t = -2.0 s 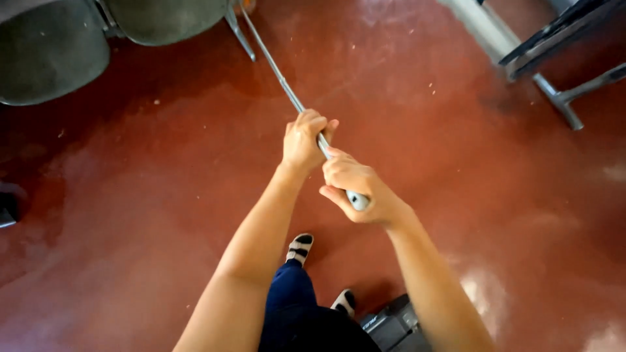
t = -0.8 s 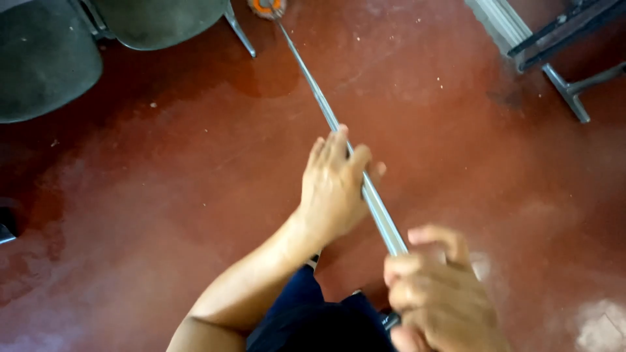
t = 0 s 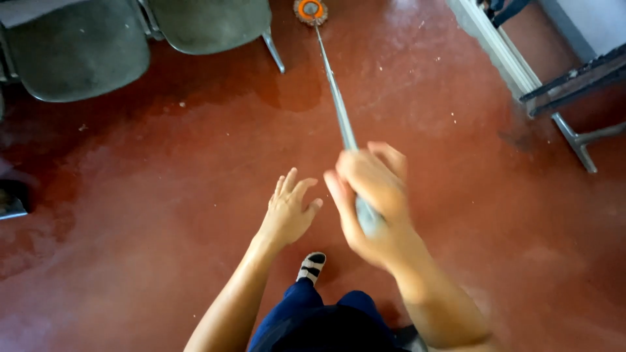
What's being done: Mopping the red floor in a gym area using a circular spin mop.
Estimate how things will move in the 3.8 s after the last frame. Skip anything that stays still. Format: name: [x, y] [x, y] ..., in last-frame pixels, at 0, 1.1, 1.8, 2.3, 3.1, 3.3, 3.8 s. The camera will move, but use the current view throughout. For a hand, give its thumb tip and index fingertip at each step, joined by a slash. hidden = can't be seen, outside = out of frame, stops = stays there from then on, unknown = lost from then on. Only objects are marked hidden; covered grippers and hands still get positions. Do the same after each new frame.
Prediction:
spin mop with orange head and metal pole: [341, 112] [371, 96] [507, 141] [484, 251] outside [166, 324] [399, 277]
left hand: [317, 205]/[312, 182] [323, 205]/[323, 192] [470, 173]/[468, 163] [488, 245]/[452, 237] [256, 313]/[240, 325] [250, 263]/[240, 266] [427, 326]/[434, 312]
right hand: [337, 180]/[339, 186] [364, 180]/[378, 191] outside outside unknown

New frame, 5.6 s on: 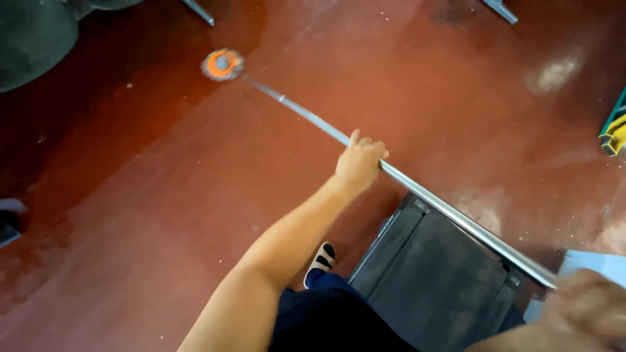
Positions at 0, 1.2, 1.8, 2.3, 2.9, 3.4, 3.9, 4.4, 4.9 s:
spin mop with orange head and metal pole: [344, 140] [295, 54] [341, 95] [368, 156] [300, 97] [316, 99] [430, 148] [528, 227] [469, 178]
left hand: [371, 157]/[377, 151] [277, 166]/[274, 155] [374, 144]/[365, 131] [394, 178]/[377, 190] [327, 140]/[318, 142] [341, 146]/[331, 147] [426, 193]/[416, 191] [495, 265]/[486, 259] [443, 213]/[436, 211]

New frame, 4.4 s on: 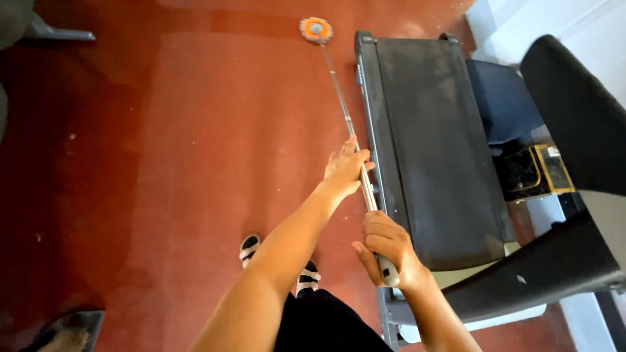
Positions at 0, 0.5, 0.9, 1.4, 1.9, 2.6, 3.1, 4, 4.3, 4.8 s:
spin mop with orange head and metal pole: [352, 134] [286, 132] [130, 173] [73, 204] [203, 178] [299, 165] [119, 230] [163, 198] [272, 185] [284, 188]
left hand: [371, 164]/[364, 163] [306, 163]/[303, 163] [193, 188]/[190, 185] [148, 210]/[149, 211] [255, 193]/[251, 194] [315, 190]/[310, 187] [170, 234]/[172, 230] [226, 203]/[223, 201] [306, 202]/[300, 197] [307, 205]/[305, 200]
right hand: [352, 240]/[373, 256] [261, 251]/[279, 250] [112, 347]/[141, 329] outside/[97, 346] [176, 327]/[212, 328] [261, 282]/[272, 284] outside outside [250, 338]/[276, 346] [253, 336]/[275, 342]

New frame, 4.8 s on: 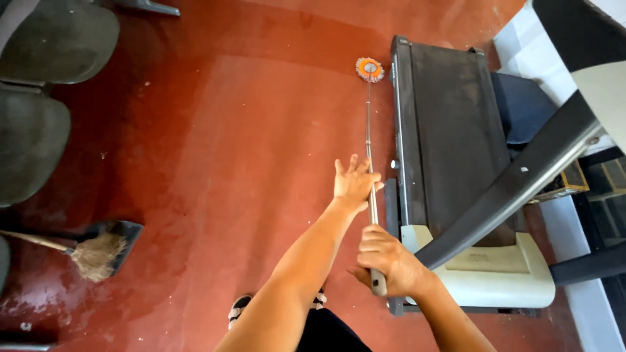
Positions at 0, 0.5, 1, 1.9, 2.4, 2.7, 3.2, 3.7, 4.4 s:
spin mop with orange head and metal pole: [370, 161] [210, 180] [113, 200] [362, 206] [423, 220] [389, 223] [160, 241] [113, 202] [365, 242]
left hand: [375, 188]/[372, 184] [248, 196]/[245, 193] [177, 214]/[172, 211] [377, 223]/[371, 218] [424, 239]/[417, 235] [393, 238]/[387, 231] [229, 245]/[224, 238] [192, 211]/[188, 214] [386, 253]/[375, 250]
right hand: [351, 269]/[374, 273] [153, 345]/[182, 335] outside outside [389, 351]/outside outside outside outside outside

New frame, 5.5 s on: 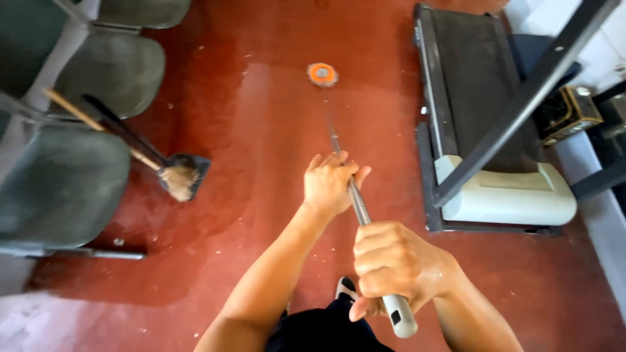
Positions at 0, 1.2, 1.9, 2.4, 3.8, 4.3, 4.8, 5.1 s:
spin mop with orange head and metal pole: [337, 150] [428, 200] [487, 229] [281, 219] [459, 286] [520, 302] [406, 320] outside
left hand: [366, 170]/[357, 173] [438, 217]/[428, 221] [478, 246]/[464, 242] [316, 225]/[308, 223] [466, 286]/[453, 295] [508, 301]/[495, 300] [409, 307]/[398, 306] [331, 340]/[319, 344]
right hand: [347, 310]/[377, 291] outside outside outside outside outside outside outside

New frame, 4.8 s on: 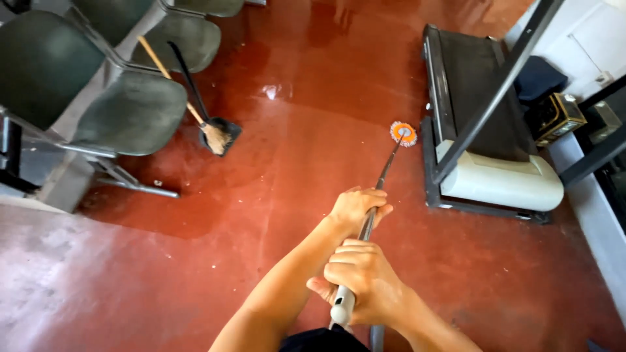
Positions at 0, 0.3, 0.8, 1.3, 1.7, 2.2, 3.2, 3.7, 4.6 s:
spin mop with orange head and metal pole: [379, 185] [297, 193] [202, 186] [356, 216] [475, 257] [424, 276] [432, 267] [479, 284] [431, 307]
left hand: [389, 209]/[380, 209] [323, 214]/[313, 219] [242, 202]/[237, 203] [379, 234]/[370, 240] [488, 281]/[464, 275] [446, 280]/[431, 291] [437, 279]/[427, 283] [472, 308]/[471, 306] [456, 320]/[437, 327]
right hand: [316, 283]/[337, 288] [225, 334]/[265, 333] [162, 343]/[191, 330] outside outside outside outside outside outside

